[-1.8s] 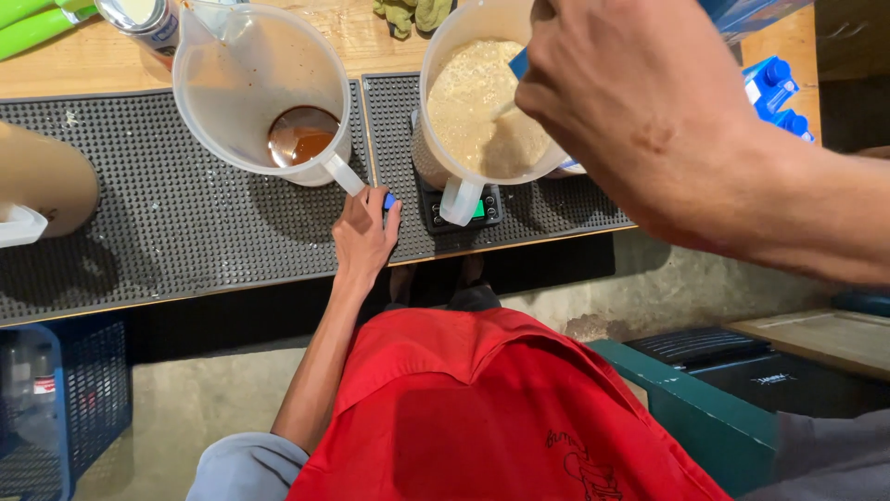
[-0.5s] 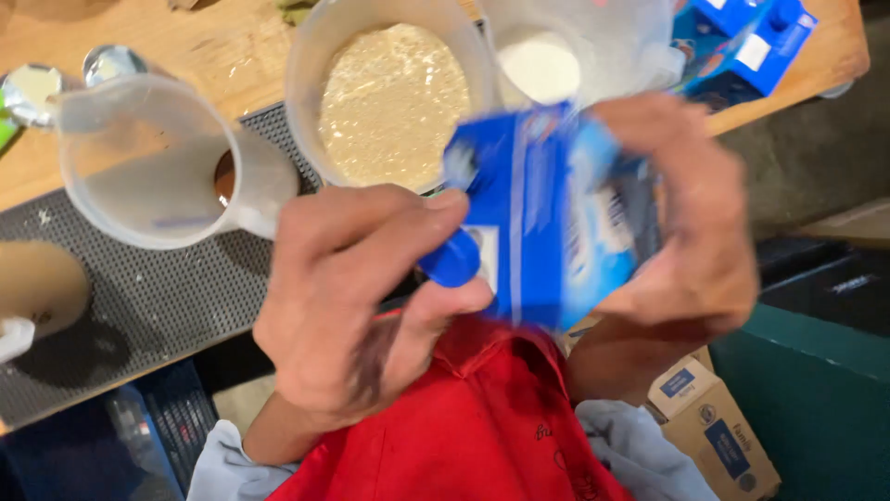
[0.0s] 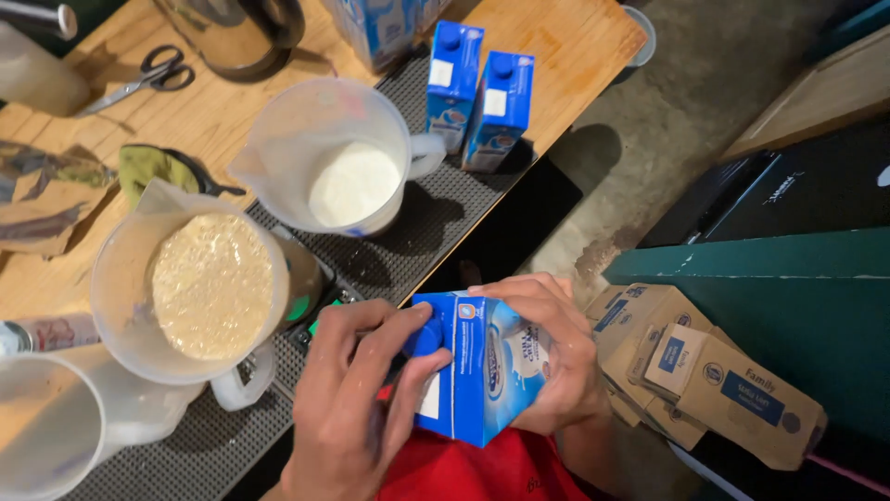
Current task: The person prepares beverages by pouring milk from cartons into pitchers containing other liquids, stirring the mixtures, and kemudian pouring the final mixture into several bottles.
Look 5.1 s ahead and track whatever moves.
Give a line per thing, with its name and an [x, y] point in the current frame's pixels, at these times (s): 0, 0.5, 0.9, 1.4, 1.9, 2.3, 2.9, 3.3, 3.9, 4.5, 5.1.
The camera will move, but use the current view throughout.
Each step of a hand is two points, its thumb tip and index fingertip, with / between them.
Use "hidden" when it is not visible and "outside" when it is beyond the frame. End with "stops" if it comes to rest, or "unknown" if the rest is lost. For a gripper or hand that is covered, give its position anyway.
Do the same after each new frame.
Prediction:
blue milk carton: [480, 365] [654, 235] [548, 134] [514, 115] stops
blue milk carton: hidden hidden hidden outside outside outside [630, 303] [385, 492] [354, 437] [348, 478] [294, 370]
blue screw cap: [424, 335] [649, 183] [539, 111] [526, 73] stops
blue screw cap: hidden hidden hidden hidden hidden outside [745, 231] [317, 498] [319, 464] [320, 438] [201, 417]
left hand: [435, 351]/[418, 307] [636, 202]/[654, 182] [554, 89]/[449, 10] [529, 24]/outside [570, 133]/[526, 73] [664, 144]/[671, 103] [574, 372]/[539, 289] outside [340, 378]/[336, 418] [329, 463]/[321, 443] [266, 381]/[224, 322]
right hand: [471, 403]/[487, 303] [642, 288]/[638, 204] [530, 172]/[555, 119] [580, 82]/[578, 21] unknown

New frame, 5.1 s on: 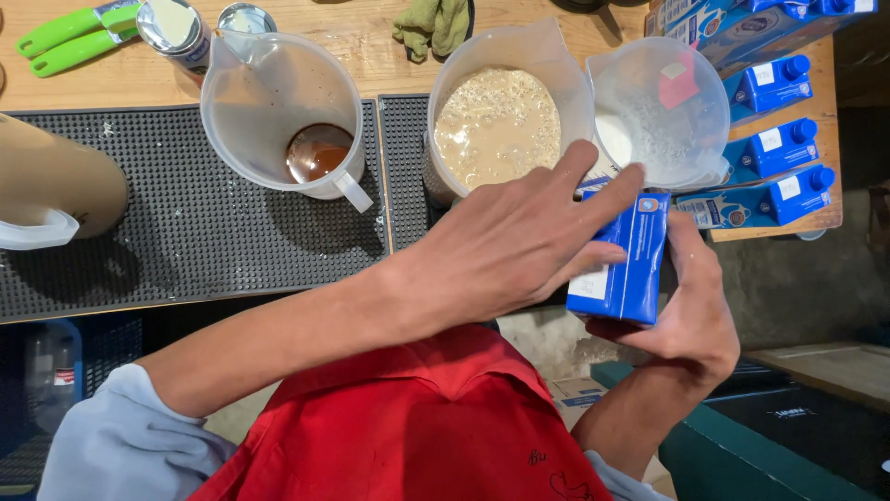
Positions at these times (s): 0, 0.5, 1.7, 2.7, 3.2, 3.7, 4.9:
blue milk carton: [622, 257] [650, 196] [644, 167] [672, 177] [649, 238] [634, 356] [802, 183]
blue screw cap: [513, 231] [502, 120] [386, 225] [383, 226] [443, 305] [743, 298] [883, 162]
left hand: [606, 248]/[620, 178] [524, 151]/[506, 118] [392, 233]/[386, 218] [389, 234]/[383, 217] [446, 321]/[440, 282] [713, 333]/[693, 296] [876, 78]/[847, 13]
right hand: [589, 325]/[638, 210] [629, 273]/[685, 148] [641, 239]/[682, 101] [649, 240]/[684, 127] [632, 300]/[666, 189] [670, 401]/[667, 309] [802, 189]/[860, 188]

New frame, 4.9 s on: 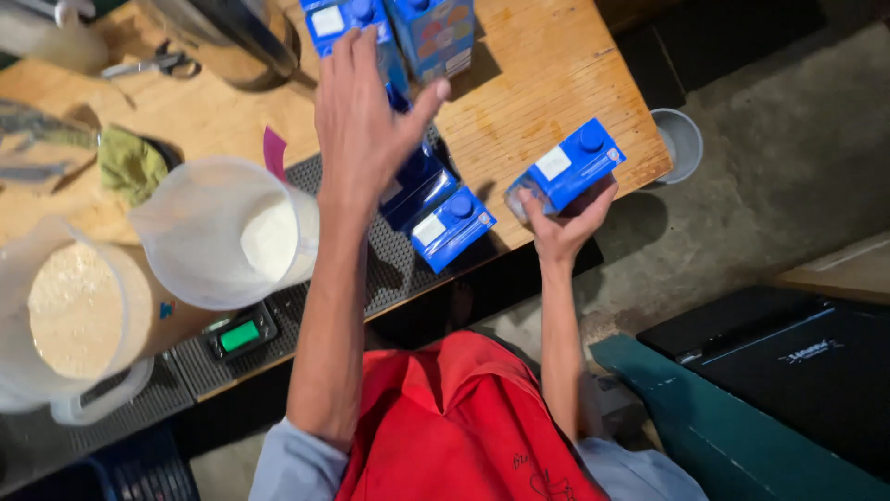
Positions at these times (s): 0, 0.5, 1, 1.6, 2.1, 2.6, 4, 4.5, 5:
blue milk carton: [449, 230] [493, 226] outside outside outside outside hidden hidden hidden
blue milk carton: [566, 170] [559, 151] stops
blue milk carton: [417, 192] [453, 185] [413, 486] outside outside outside hidden hidden hidden
blue milk carton: [403, 146] [439, 126] [373, 423] outside outside outside hidden hidden hidden
blue screw cap: [460, 207] [510, 200] [447, 462] outside hidden hidden hidden hidden hidden
clear pitcher of beige milk mixture: [76, 313] [76, 313] [76, 313] [76, 313] [76, 313] [76, 313] [76, 313] [76, 313] [176, 188]
clear pitcher with brown syrup: [2, 350] [2, 350] [2, 350] [2, 350] [2, 350] [2, 350] [2, 350] [2, 350] [120, 197]
left hand: [452, 94]/[387, 43] [452, 108]/[403, 142] outside/[264, 445] outside outside outside [178, 479]/[188, 467] [201, 310]/[139, 275] [213, 235]/[142, 223]
right hand: [526, 196]/[595, 169] [439, 247]/[459, 213] [490, 460]/[494, 444] outside outside outside [227, 475]/[240, 461] [235, 329]/[266, 312] [228, 263]/[237, 274]

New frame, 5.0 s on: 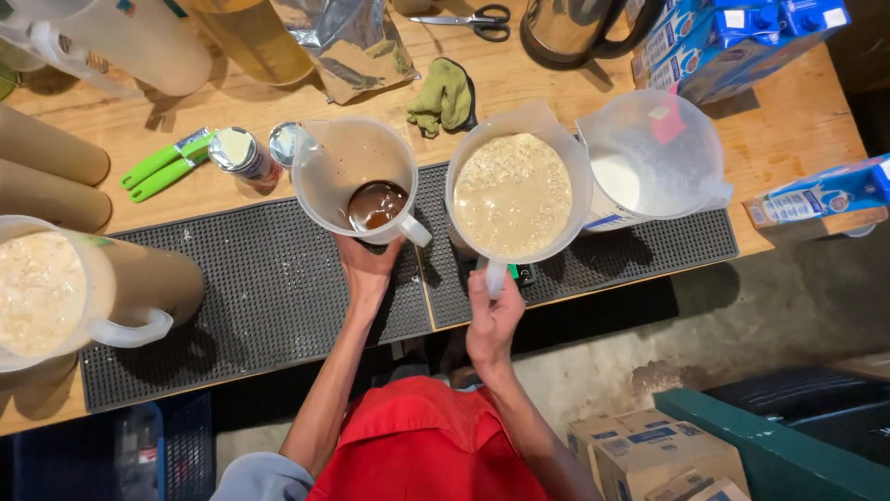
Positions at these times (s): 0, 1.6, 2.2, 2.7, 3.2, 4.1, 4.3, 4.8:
clear pitcher of beige milk mixture: [515, 192] [255, 367] [207, 283] [233, 280] [221, 281] stops
long metal bar spoon: hidden hidden hidden hidden outside [277, 136] [244, 235] [163, 258]
left hand: [406, 239]/[336, 210] [210, 369]/[243, 309] [136, 313]/[157, 259] [254, 383]/[233, 347] [322, 366]/[300, 344] [297, 324]/[237, 312] [250, 346]/[241, 334] [151, 347]/[148, 358]
right hand: [480, 275]/[473, 288] [322, 392]/[330, 359] [322, 319]/[339, 344] outside outside unknown

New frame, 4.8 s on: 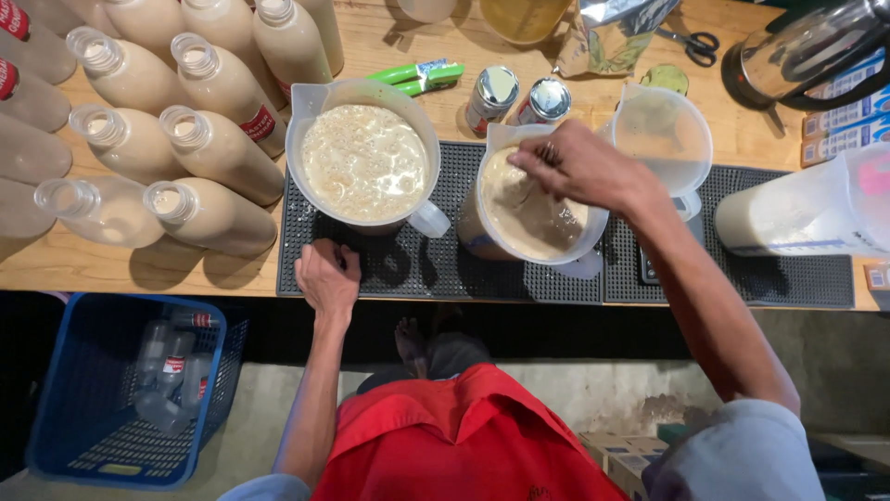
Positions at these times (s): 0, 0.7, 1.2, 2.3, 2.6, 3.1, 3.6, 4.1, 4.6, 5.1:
long metal bar spoon: [540, 164] [563, 164] [564, 164] [543, 171] [548, 180] [550, 167] [531, 158] [560, 158] [552, 172] [544, 177]
right hand: [515, 149]/[544, 181] [537, 144]/[553, 180] [544, 136]/[558, 173] [525, 141]/[543, 179] [529, 149]/[552, 181] [527, 139]/[546, 175] [511, 155]/[533, 180] [534, 138]/[550, 173] stops

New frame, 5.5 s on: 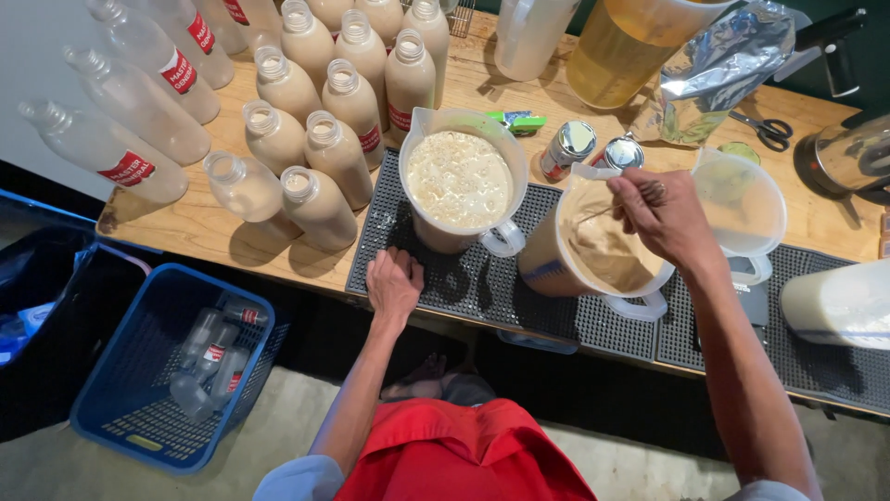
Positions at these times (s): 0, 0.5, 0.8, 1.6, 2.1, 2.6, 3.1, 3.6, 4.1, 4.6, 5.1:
long metal bar spoon: [612, 209] [656, 208] [663, 260] [651, 200] [755, 284] [675, 193] [444, 144] [466, 138] [483, 149] [475, 148] [494, 151]
right hand: [609, 177]/[617, 211] [653, 181]/[659, 215] [649, 235]/[652, 270] [646, 177]/[647, 214] [853, 276]/[798, 301] [777, 224]/[763, 229] [434, 116]/[451, 150] [456, 103]/[463, 143] [473, 116]/[475, 156] [467, 116]/[469, 159] [494, 103]/[489, 151]

